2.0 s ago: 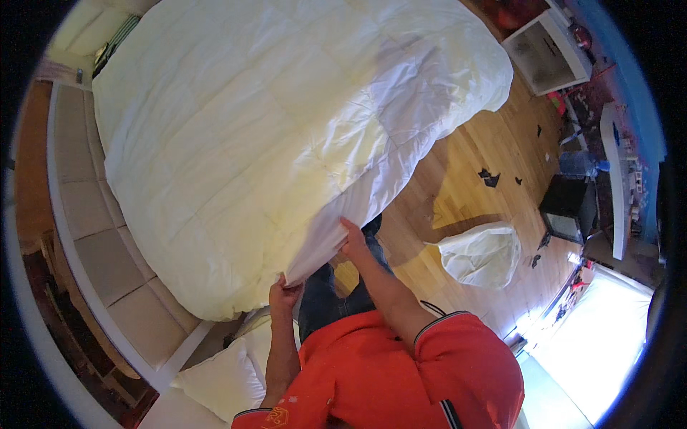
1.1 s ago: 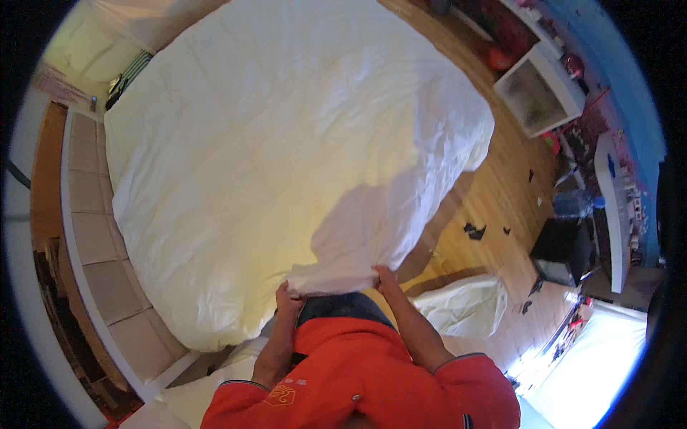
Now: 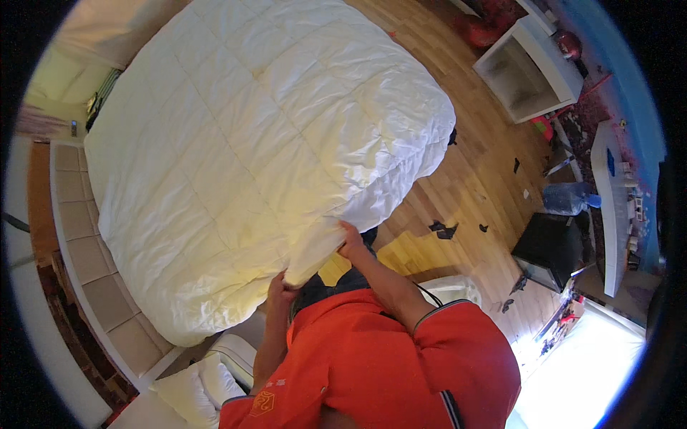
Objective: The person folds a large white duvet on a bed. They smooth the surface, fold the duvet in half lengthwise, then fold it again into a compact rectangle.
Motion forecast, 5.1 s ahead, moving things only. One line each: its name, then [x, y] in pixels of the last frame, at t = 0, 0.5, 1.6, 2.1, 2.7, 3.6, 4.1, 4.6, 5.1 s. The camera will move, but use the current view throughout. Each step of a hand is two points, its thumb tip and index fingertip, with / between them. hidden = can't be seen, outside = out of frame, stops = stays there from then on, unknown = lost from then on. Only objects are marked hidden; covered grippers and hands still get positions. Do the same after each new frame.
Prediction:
large white duvet: [258, 161] [282, 136] [291, 121] [311, 105] [330, 99] [291, 98] [286, 90] [274, 74] [271, 73]
left hand: [286, 270]/[293, 264] [286, 240]/[297, 238] [350, 183]/[359, 180] [376, 184]/[379, 182] [403, 167]/[407, 163] [366, 165]/[369, 162] [344, 138]/[346, 140] [315, 100]/[317, 106] [331, 78]/[312, 80]
right hand: [340, 220]/[330, 220] [366, 215]/[364, 213] [394, 172]/[388, 174] [416, 147]/[405, 149] [442, 132]/[424, 137] [450, 114]/[462, 116] [423, 87]/[430, 88] [401, 60]/[413, 66] [371, 62]/[371, 50]

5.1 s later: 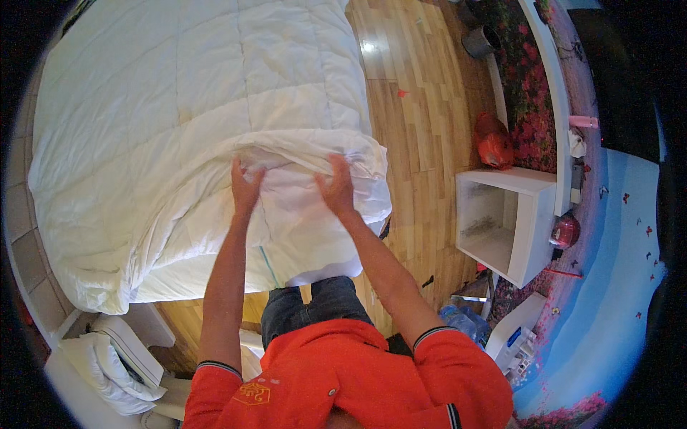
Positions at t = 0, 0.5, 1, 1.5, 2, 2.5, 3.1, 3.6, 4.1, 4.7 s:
large white duvet: [199, 129] [210, 118] [207, 104] [215, 103] [226, 100] [202, 119] [144, 145] [115, 185] [111, 171] [109, 171]
left hand: [264, 169]/[245, 155] [278, 172]/[269, 143] [254, 139]/[248, 137] [281, 139]/[272, 112] [303, 132]/[296, 98] [250, 187]/[229, 170] [207, 220]/[193, 207] [142, 266]/[146, 261] [129, 257]/[137, 256] [117, 252]/[127, 250]
right hand: [322, 176]/[336, 157] [341, 149]/[345, 137] [334, 143]/[337, 131] [320, 129]/[339, 103] [311, 135]/[325, 112] [308, 137]/[324, 113] [236, 223]/[236, 197] [180, 224]/[180, 215] [150, 208]/[154, 211] [141, 214]/[148, 222]

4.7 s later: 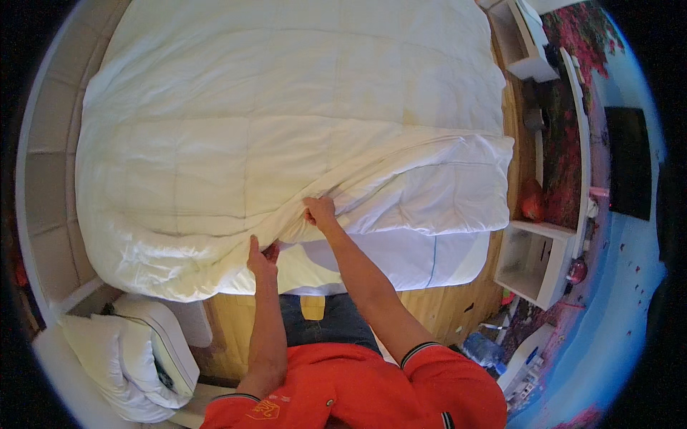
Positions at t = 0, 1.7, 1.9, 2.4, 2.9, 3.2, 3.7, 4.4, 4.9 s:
large white duvet: [295, 134] [302, 129] [286, 128] [243, 137] [242, 137] [224, 128] [185, 143] [143, 148] [119, 138]
left hand: [251, 233]/[260, 234] [281, 139]/[263, 118] [267, 174]/[253, 157] [229, 217]/[207, 210] [190, 233]/[180, 231] [159, 257]/[159, 251] [159, 252]/[163, 248] [135, 282]/[141, 274] [96, 254]/[95, 254]
right hand: [305, 197]/[309, 209] [344, 145]/[359, 127] [348, 148]/[360, 130] [262, 234]/[257, 204] [273, 233]/[267, 200] [270, 229]/[265, 195] [248, 223]/[259, 198] [140, 229]/[144, 223] [110, 230]/[114, 229]

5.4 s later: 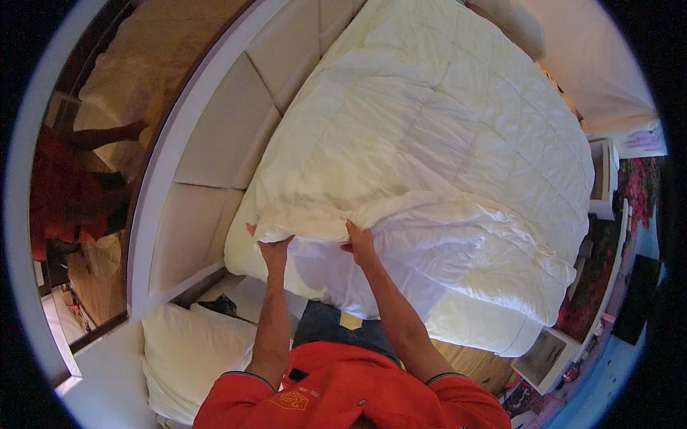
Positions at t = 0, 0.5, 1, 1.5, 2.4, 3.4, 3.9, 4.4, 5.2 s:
large white duvet: [424, 156] [437, 138] [437, 148] [438, 162] [455, 160] [417, 148] [432, 162] [448, 175] [468, 207]
left hand: [286, 233]/[264, 224] [283, 142]/[281, 149] [335, 168]/[326, 144] [331, 174]/[321, 152] [411, 130]/[414, 123] [291, 131]/[279, 129] [293, 141]/[279, 132] [330, 180]/[325, 159] [386, 244]/[405, 229]
right hand: [347, 220]/[344, 222] [370, 148]/[362, 152] [364, 144]/[376, 132] [414, 166]/[418, 160] [468, 164]/[470, 158] [333, 141]/[347, 121] [327, 143]/[338, 121] [384, 196]/[401, 181] [411, 258]/[425, 244]

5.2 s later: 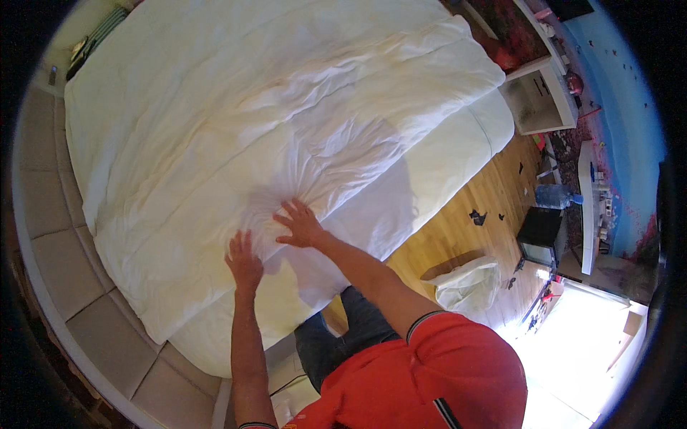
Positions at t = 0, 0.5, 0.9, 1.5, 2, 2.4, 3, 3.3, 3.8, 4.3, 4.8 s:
large white duvet: [263, 139] [281, 126] [282, 119] [326, 77] [352, 66] [353, 69] [365, 69] [369, 70] [383, 75] [403, 57] [412, 58]
left hand: [252, 258]/[244, 234] [279, 267]/[262, 237] [284, 262]/[264, 237] [359, 156]/[329, 132] [341, 87]/[333, 71] [318, 77]/[306, 71] [389, 111]/[362, 85] [389, 113]/[362, 85] [382, 115]/[359, 87] [449, 122]/[438, 103] [449, 119]/[434, 100]
right hand: [280, 239]/[276, 214] [310, 226]/[308, 203] [318, 212]/[315, 195] [370, 129]/[364, 117] [380, 60]/[380, 51] [375, 53]/[377, 50] [425, 93]/[433, 78] [420, 94]/[427, 79] [417, 95]/[422, 78] [464, 99]/[460, 85] [463, 100]/[454, 88]

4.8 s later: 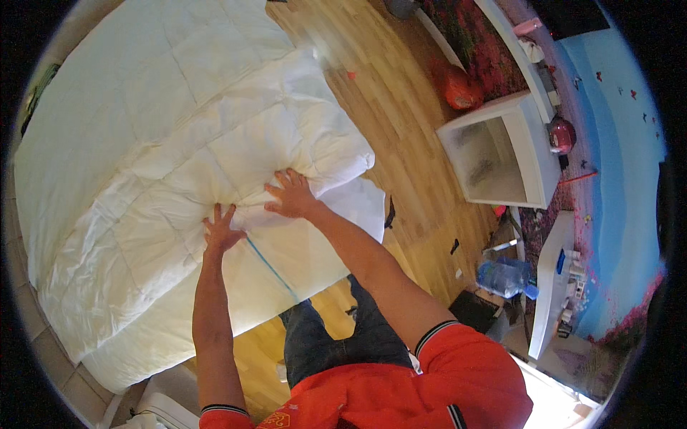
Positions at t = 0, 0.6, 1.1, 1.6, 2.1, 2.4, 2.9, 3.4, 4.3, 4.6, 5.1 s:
large white duvet: [182, 161] [187, 124] [183, 130] [158, 132] [139, 116] [147, 99] [141, 114] [162, 103] [140, 58] [131, 59] [126, 70]
left hand: [245, 237]/[232, 207] [286, 174]/[246, 172] [290, 180]/[247, 174] [294, 180]/[253, 176] [231, 106]/[212, 115] [241, 86]/[220, 98] [285, 88]/[254, 99] [288, 73]/[252, 86] [234, 34]/[239, 36] [227, 29]/[231, 29] [215, 11]/[218, 10]
right hand: [266, 210]/[266, 186] [302, 202]/[287, 190] [322, 200]/[301, 185] [233, 102]/[222, 95] [223, 85]/[243, 83] [230, 77]/[237, 77] [265, 78]/[267, 80] [264, 67]/[268, 68] [225, 6]/[225, 14] [218, 4]/[220, 10] outside

